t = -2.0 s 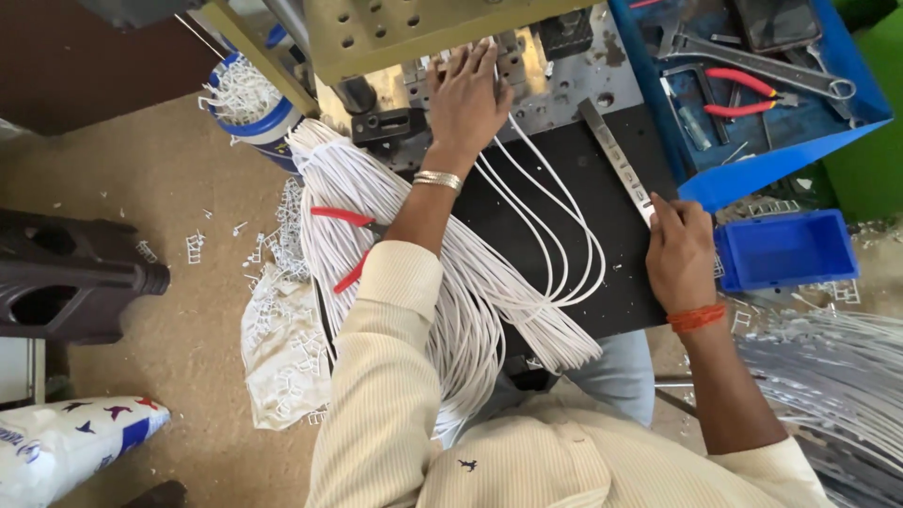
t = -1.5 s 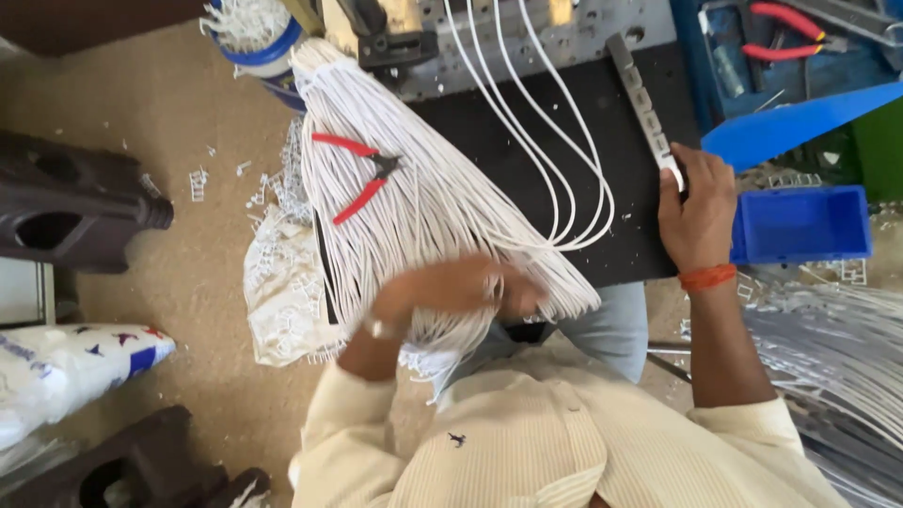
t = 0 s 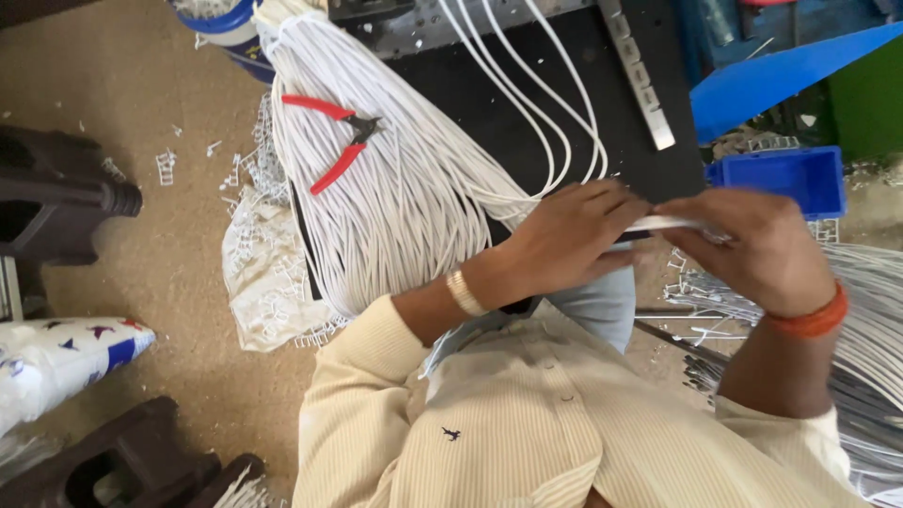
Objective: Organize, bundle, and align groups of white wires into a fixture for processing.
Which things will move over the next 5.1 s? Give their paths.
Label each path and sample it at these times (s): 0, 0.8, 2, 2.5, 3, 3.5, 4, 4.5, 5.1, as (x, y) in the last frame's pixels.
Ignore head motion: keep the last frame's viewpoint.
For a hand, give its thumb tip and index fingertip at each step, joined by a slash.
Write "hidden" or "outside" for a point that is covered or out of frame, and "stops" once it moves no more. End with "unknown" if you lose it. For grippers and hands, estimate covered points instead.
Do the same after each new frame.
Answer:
slotted metal fixture bar: (635, 71) (635, 71) (640, 46) (639, 33) (643, 65) (646, 57) (650, 67) (644, 69) (632, 39)
group of four white cables: (642, 226) (712, 213) (667, 186) (658, 185) (646, 187) (619, 191) (643, 188) (613, 186) (626, 180)
left hand: (655, 235)/(647, 202) (625, 223)/(624, 221) outside (741, 78)/(743, 74) outside (656, 13)/(652, 14) outside (665, 17)/(664, 12) (766, 86)/(772, 83)
right hand: (664, 238)/(663, 206) (767, 144)/(740, 141) (722, 111)/(685, 102) (726, 113)/(699, 90) (729, 111)/(700, 89) (728, 110)/(690, 94) (736, 113)/(700, 89) (741, 110)/(693, 92) (731, 111)/(682, 88)

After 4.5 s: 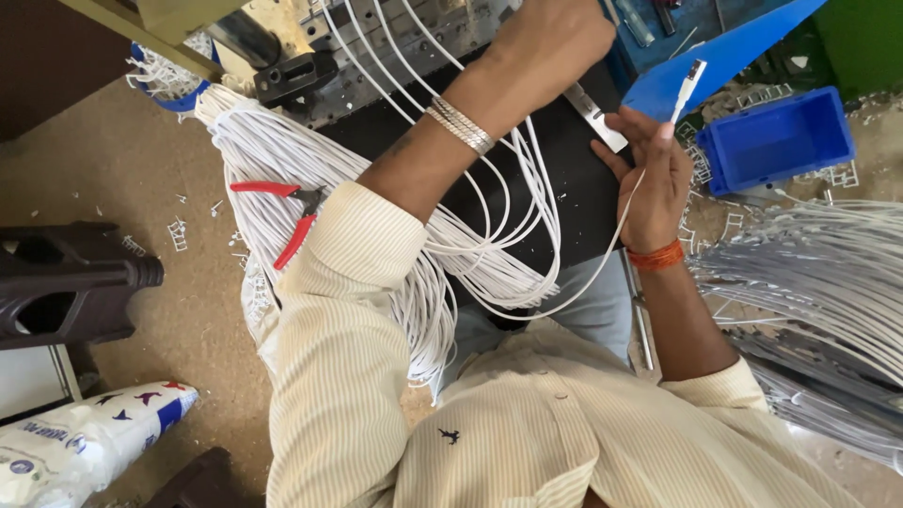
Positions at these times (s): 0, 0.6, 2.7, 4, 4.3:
slotted metal fixture bar: (577, 96) (557, 72) (548, 105) stops
group of four white cables: (556, 226) (559, 225) (529, 215) stops
left hand: (584, 45)/(583, 40) (684, 106)/(694, 98) unknown
right hand: (671, 128)/(626, 113) (659, 133)/(615, 111) (566, 160)/(577, 137) (562, 148)/(569, 135) (567, 148)/(575, 135)

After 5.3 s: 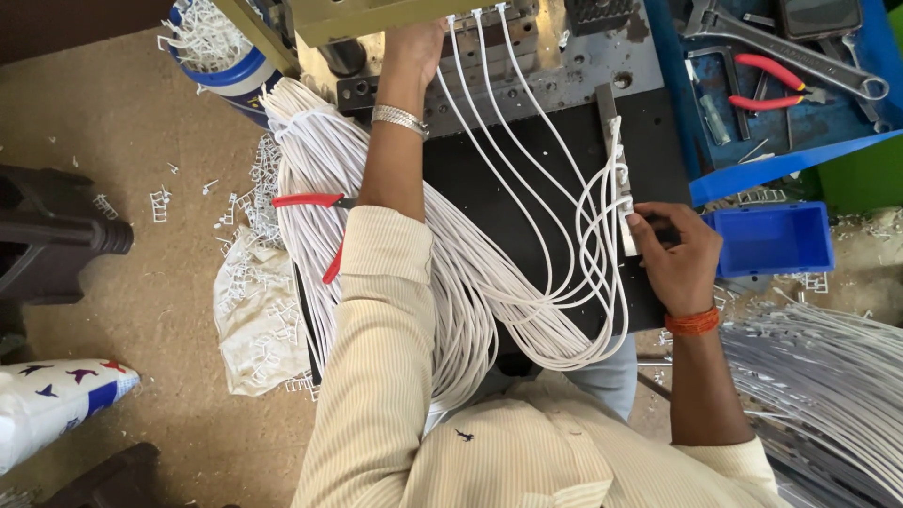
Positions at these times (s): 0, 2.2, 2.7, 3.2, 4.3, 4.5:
slotted metal fixture bar: (618, 169) (620, 168) (618, 180) (612, 200) (587, 200) (587, 200)
right hand: (632, 216)/(640, 208) (634, 218)/(641, 210) (634, 221)/(640, 216) (632, 240)/(642, 227) (635, 316)/(622, 270) (623, 342)/(637, 271)

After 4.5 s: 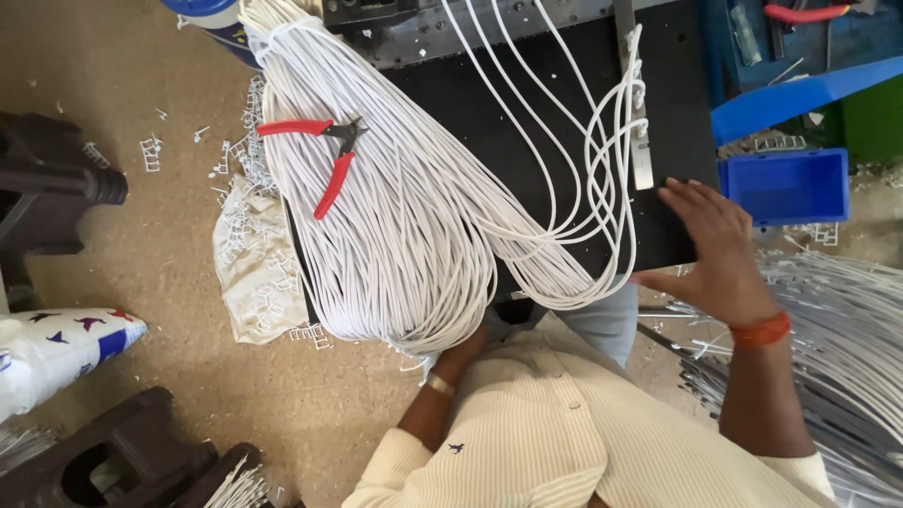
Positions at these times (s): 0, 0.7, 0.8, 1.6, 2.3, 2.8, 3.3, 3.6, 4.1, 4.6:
left hand: (534, 331)/(535, 305) (473, 104)/(441, 118) (478, 90)/(438, 110) stops
right hand: (647, 267)/(669, 188) (631, 151)/(651, 129) (631, 152)/(648, 130) (629, 161)/(647, 116) (631, 160)/(645, 125) stops

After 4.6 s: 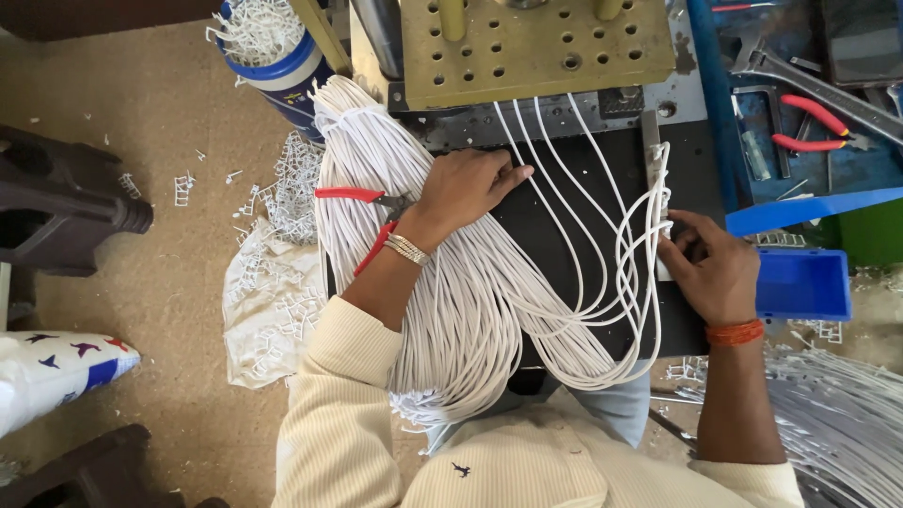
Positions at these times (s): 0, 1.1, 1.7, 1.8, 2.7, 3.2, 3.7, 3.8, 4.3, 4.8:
right hand: (659, 242)/(671, 215) (659, 243)/(678, 205) (642, 255)/(677, 201) (645, 254)/(688, 191) (640, 255)/(672, 208) stops

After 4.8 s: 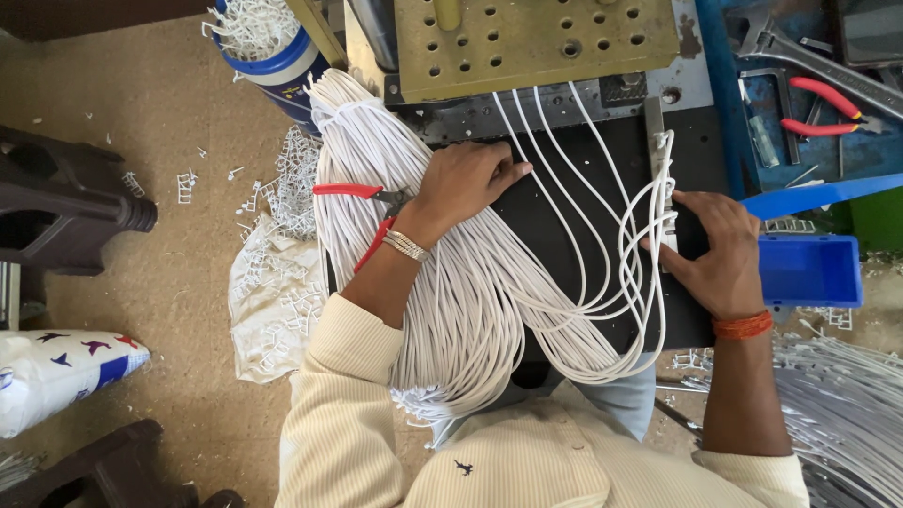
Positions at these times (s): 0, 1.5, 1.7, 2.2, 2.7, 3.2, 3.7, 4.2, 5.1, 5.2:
slotted metal fixture bar: hidden hidden hidden hidden hidden hidden hidden (564, 2) (678, 68) (718, 63)
group of four white cables: (576, 192) (576, 192) (576, 192) (576, 192) (576, 192) (577, 182) (571, 176) (572, 189) (544, 253) (417, 323)
left hand: (528, 170)/(496, 179) (529, 171)/(498, 176) (528, 172)/(497, 177) (528, 171)/(497, 176) (527, 157)/(502, 161) (535, 94)/(548, 97) (540, 112)/(556, 131) (539, 117)/(550, 137) (535, 235)/(541, 267) (419, 319)/(434, 319)
right hand: (646, 246)/(677, 198) (649, 244)/(679, 197) (649, 244)/(679, 197) (649, 244)/(679, 197) (660, 235)/(676, 195) (662, 242)/(678, 210) (683, 18)/(683, 5) outside (742, 110)/(761, 120) (769, 134)/(783, 146)

